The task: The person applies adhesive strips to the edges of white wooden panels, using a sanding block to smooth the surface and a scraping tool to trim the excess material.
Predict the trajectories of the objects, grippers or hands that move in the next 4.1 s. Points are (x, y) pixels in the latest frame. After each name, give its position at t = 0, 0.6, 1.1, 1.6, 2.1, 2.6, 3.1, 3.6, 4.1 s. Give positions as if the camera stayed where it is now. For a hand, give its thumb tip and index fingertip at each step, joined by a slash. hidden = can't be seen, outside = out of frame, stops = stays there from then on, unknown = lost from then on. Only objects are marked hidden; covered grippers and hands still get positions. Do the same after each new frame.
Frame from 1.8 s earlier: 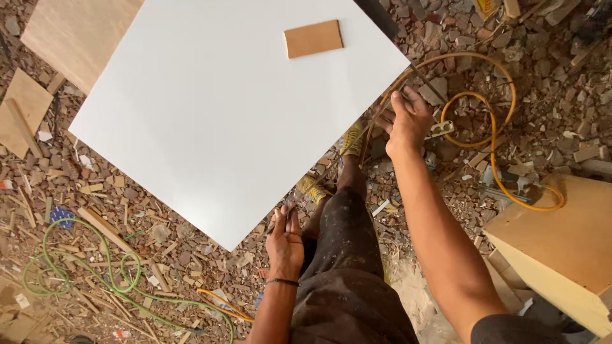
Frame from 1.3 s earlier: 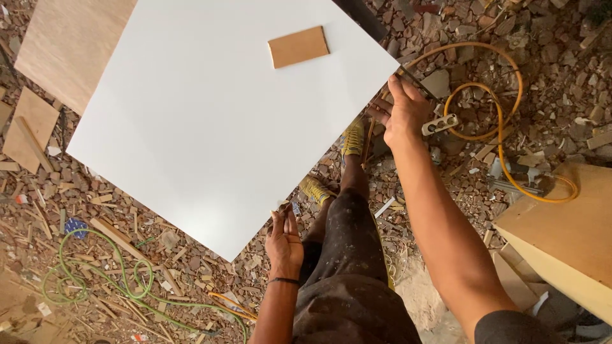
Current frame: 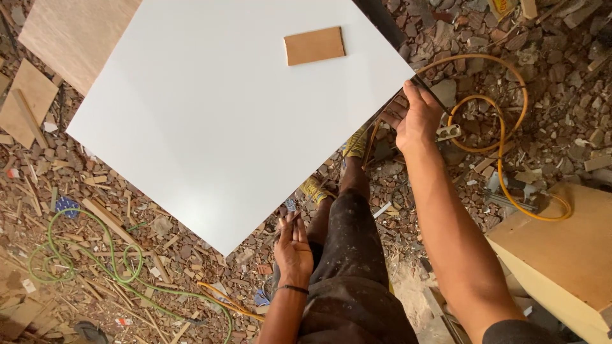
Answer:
left hand: (284, 223)/(286, 217) (272, 221)/(274, 224) (267, 220)/(269, 221) (264, 217)/(268, 222) (263, 217)/(266, 219) (262, 219)/(261, 221) (258, 225)/(257, 226) (255, 224)/(256, 229) (247, 226)/(253, 227)
right hand: (408, 83)/(406, 80) (411, 79)/(408, 78) (412, 78)/(407, 79) (412, 76)/(408, 74) (415, 73)/(406, 75) (390, 91)/(390, 88) (396, 91)/(397, 88) (401, 85)/(413, 77) (408, 78)/(403, 80)

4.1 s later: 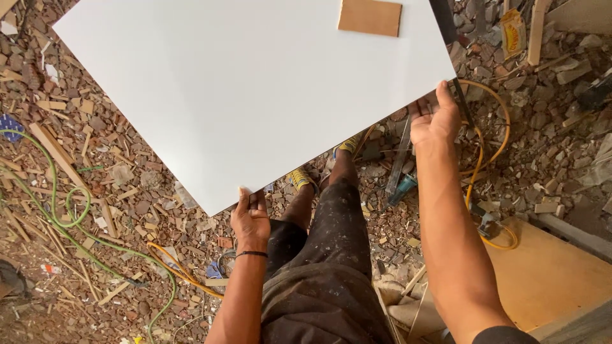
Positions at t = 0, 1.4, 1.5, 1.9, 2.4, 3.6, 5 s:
left hand: (239, 191)/(245, 193) (236, 192)/(241, 192) (236, 191)/(242, 192) (238, 193)/(244, 191) (239, 193)/(246, 189) (232, 194)/(232, 195) (223, 206)/(220, 206)
right hand: (445, 81)/(436, 82) (435, 99)/(438, 91) (445, 99)/(449, 91) (453, 83)/(455, 73) (445, 86)/(458, 66) (302, 171)/(306, 166) (316, 153)/(317, 155)

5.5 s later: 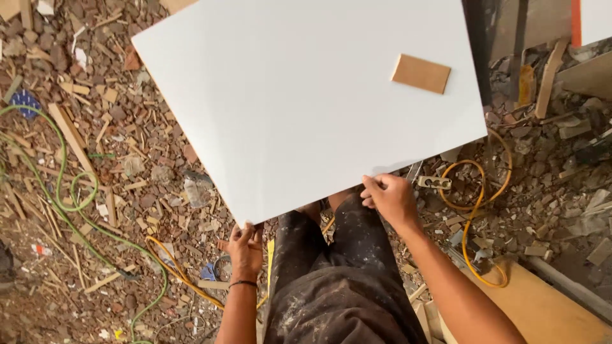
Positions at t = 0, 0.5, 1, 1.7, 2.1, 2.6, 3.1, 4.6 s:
tan sanding block: (421, 74) (414, 72) (397, 193) (450, 140) (456, 140) (417, 161) (338, 191) (260, 219)
left hand: (248, 225)/(244, 218) (241, 211)/(193, 198) (314, 141)/(330, 114) (335, 145)/(356, 117) (333, 146)/(356, 119) (329, 152)/(357, 128) (330, 153)/(363, 126) (280, 165)/(313, 147)
right hand: (368, 176)/(368, 180) (405, 90)/(420, 70) (408, 191)/(416, 179) (458, 141)/(459, 137) (461, 141)/(456, 141) (424, 159)/(421, 158) (337, 192)/(335, 191) (256, 222)/(257, 223)

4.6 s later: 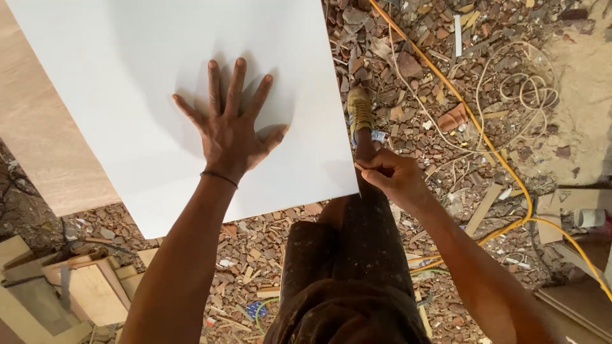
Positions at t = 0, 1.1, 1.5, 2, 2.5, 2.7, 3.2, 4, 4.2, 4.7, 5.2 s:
tan sanding block: (363, 168) (364, 184) (355, 121) (353, 91) (347, 69) (335, 16) (334, 17) outside outside outside outside
left hand: (288, 127)/(270, 79) (291, 128)/(270, 82) (292, 133)/(275, 89) (291, 118)/(272, 74) (291, 13)/outside (290, 18)/outside (289, 19)/outside (289, 17)/outside (288, 18)/outside stops
right hand: (363, 174)/(366, 173) (365, 188)/(367, 183) (355, 125)/(354, 124) (350, 97)/(349, 99) (346, 72)/(344, 70) (334, 18)/(332, 19) (332, 11)/(330, 13) outside outside outside outside

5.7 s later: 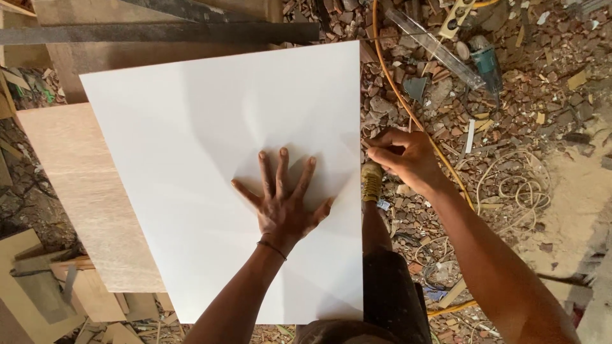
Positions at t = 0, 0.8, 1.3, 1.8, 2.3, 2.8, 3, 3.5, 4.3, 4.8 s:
tan sanding block: (373, 147) (367, 195) (368, 240) (368, 303) (368, 299) (373, 322) (365, 310) (367, 277) (328, 119) (323, 67)
left hand: (332, 203)/(314, 160) (327, 238)/(313, 203) (321, 284)/(311, 249) (324, 283)/(309, 246) (327, 284)/(309, 243) (323, 283)/(307, 244) (325, 281)/(309, 244) (324, 287)/(313, 248) (327, 285)/(318, 248) (327, 285)/(318, 250)
right hand: (371, 153)/(372, 154) (367, 203)/(365, 203) (367, 244)/(368, 245) (366, 304)/(368, 301) (367, 306)/(368, 303) (368, 331)/(366, 321) (367, 318)/(369, 315) (367, 282)/(367, 275) (326, 118)/(327, 124) (297, 40)/(311, 41)

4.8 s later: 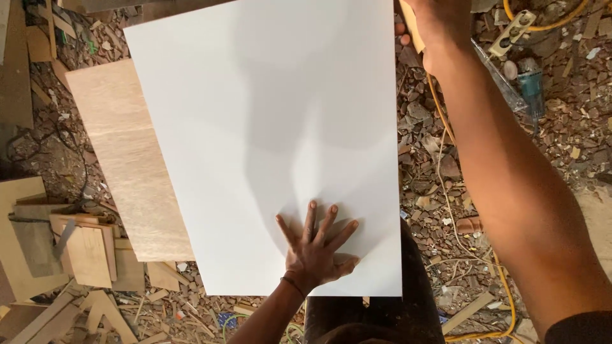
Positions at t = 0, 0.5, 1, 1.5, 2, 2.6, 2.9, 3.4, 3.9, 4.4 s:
white wooden panel: (279, 148) (279, 148) (279, 148) (294, 143) (303, 135) (310, 138) (311, 148) (340, 166) (288, 147) (255, 145)
tan sanding block: (412, 25) (406, 156) (414, 284) (407, 235) (408, 250) (422, 251) (431, 256) (515, 238) (461, 116) (341, 38)
left hand: (358, 264)/(356, 225) (357, 262)/(355, 220) (359, 254)/(353, 217) (200, 251)/(182, 259) (194, 239)/(194, 240) (202, 241)/(192, 247) (211, 261)/(204, 249) (244, 324)/(243, 289) (307, 323)/(295, 308) (320, 283)/(306, 282)
right hand: outside (405, 154)/(405, 161) (416, 289)/(412, 274) (380, 227)/(391, 208) (383, 238)/(393, 219) (396, 241)/(408, 219) (407, 251)/(415, 226) (481, 246)/(472, 213) (430, 150)/(406, 111) (316, 65)/(306, 32)

